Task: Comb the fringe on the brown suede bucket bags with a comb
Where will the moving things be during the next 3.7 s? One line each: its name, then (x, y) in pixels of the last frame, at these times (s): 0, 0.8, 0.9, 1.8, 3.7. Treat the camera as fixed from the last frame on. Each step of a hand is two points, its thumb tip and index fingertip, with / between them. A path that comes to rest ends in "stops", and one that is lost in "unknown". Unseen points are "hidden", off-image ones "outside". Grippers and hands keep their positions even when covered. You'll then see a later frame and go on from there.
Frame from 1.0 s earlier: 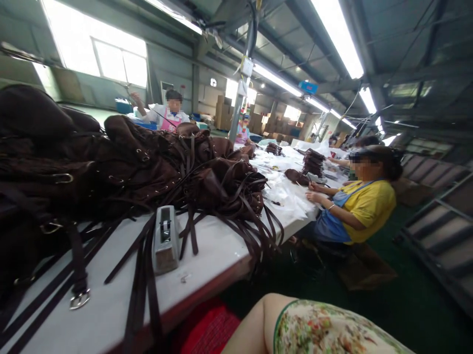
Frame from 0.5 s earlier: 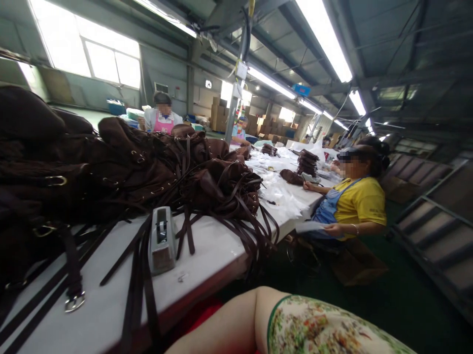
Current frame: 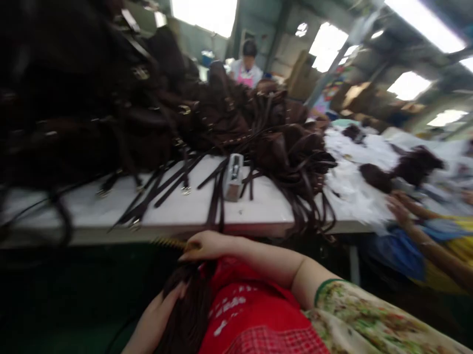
yellow wide-tooth comb: (174, 243) (162, 285) (156, 283) (165, 276) (166, 316)
brown suede fringed bucket bag: (188, 313) (148, 351) (148, 345) (150, 353) outside
left hand: (191, 274)/(188, 283) (174, 283)/(178, 303) (179, 280)/(185, 298) (217, 302)/(216, 313) (144, 290)/(156, 302)
right hand: (180, 269)/(190, 263) (179, 281)/(182, 279) (174, 281)/(177, 277) (171, 277)/(180, 275) (190, 339)/(178, 321)

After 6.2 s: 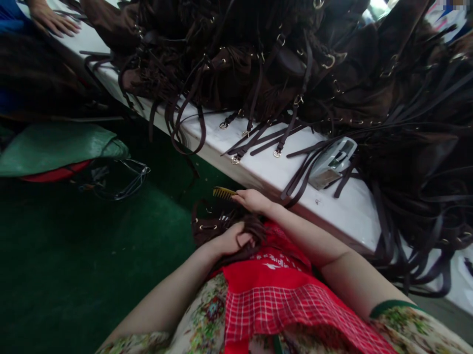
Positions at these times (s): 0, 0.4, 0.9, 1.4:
yellow wide-tooth comb: (225, 194) (237, 218) (231, 217) (220, 199)
right hand: (233, 197)/(238, 202) (245, 222)/(248, 224) (241, 220)/(242, 220) (227, 204)/(232, 204)

